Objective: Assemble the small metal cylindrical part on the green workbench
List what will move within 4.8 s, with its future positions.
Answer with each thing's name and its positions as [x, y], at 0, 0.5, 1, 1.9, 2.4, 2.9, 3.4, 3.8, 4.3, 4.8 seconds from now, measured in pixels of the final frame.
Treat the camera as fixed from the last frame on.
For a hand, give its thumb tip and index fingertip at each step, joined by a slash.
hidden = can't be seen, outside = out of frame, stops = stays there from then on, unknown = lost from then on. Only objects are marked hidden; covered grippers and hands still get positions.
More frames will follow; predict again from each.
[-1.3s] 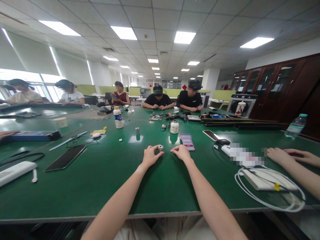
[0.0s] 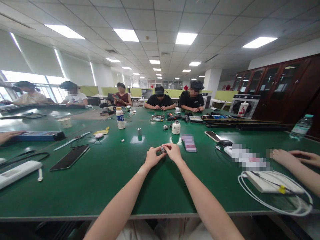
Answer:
left hand: [165, 154]/[164, 147] [164, 148]/[164, 146] [148, 144]/[148, 144] [163, 146]/[164, 145] [162, 146]/[164, 144] [164, 148]/[164, 147] [146, 143]/[146, 144] [157, 143]/[158, 143] [163, 147]/[164, 144] [165, 154]/[164, 150]
right hand: [163, 146]/[161, 146] [165, 151]/[165, 148] [161, 155]/[164, 150] [161, 155]/[163, 150] [161, 155]/[163, 149] [161, 155]/[162, 148] [160, 155]/[162, 149] [160, 155]/[162, 148] [163, 155]/[162, 146] [163, 147]/[162, 147]

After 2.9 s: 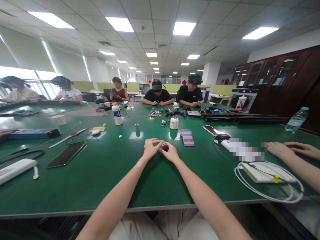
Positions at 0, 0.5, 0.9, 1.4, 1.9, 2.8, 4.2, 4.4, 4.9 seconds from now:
left hand: [162, 143]/[162, 142] [144, 138]/[144, 140] [154, 138]/[155, 138] [161, 143]/[162, 139] [163, 149]/[163, 145] [162, 149]/[161, 143] [142, 140]/[142, 142] [144, 142]/[144, 143] [162, 142]/[163, 140]
right hand: [159, 150]/[160, 144] [158, 150]/[160, 144] [159, 150]/[160, 143] [161, 150]/[160, 142] [161, 142]/[160, 143] [171, 144]/[169, 141] [160, 150]/[162, 144] stops

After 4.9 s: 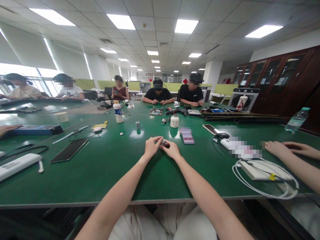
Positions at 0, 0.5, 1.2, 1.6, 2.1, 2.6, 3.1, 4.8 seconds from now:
left hand: [161, 140]/[163, 138] [164, 144]/[163, 139] stops
right hand: [160, 147]/[161, 141] [166, 141]/[163, 136] [171, 150]/[171, 146] [165, 139]/[162, 137] [163, 140]/[159, 138] [162, 140]/[160, 136] [169, 141]/[169, 138] [163, 140]/[160, 138]

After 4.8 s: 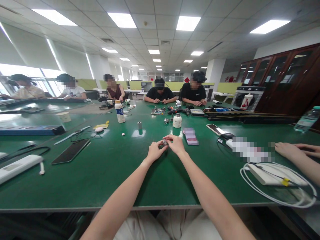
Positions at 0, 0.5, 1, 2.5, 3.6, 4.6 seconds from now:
left hand: [167, 147]/[167, 142] [166, 141]/[166, 140] [148, 141]/[145, 144] [168, 148]/[166, 143] [165, 147]/[164, 142] unknown
right hand: [167, 141]/[163, 139] [165, 148]/[165, 141] [163, 149]/[165, 143] [171, 137]/[170, 138] [164, 138]/[162, 139] [162, 147]/[165, 142]

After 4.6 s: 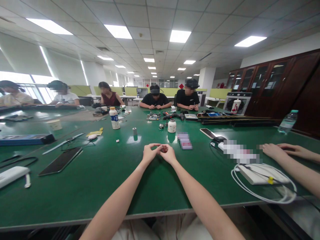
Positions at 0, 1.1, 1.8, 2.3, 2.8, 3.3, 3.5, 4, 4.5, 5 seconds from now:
right hand: [157, 152]/[159, 147] [158, 154]/[160, 148] [162, 143]/[162, 144] [169, 155]/[169, 152] [162, 142]/[161, 143] [158, 144]/[158, 146] [163, 145]/[160, 143] [157, 154]/[160, 148] stops

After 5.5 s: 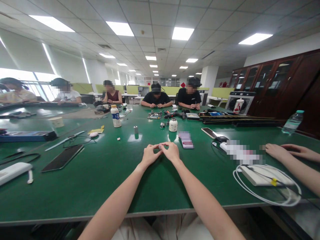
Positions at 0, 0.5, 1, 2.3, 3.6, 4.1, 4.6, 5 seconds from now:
left hand: [162, 151]/[162, 145] [162, 150]/[161, 145] [162, 150]/[160, 144] [162, 144]/[163, 143] [162, 145]/[163, 144] [163, 152]/[163, 145] stops
right hand: [161, 146]/[159, 146] [171, 149]/[171, 149] [171, 150]/[170, 147] [160, 153]/[160, 145] [161, 153]/[161, 145] [163, 146]/[160, 145] [169, 145]/[169, 146] [171, 153]/[172, 148]

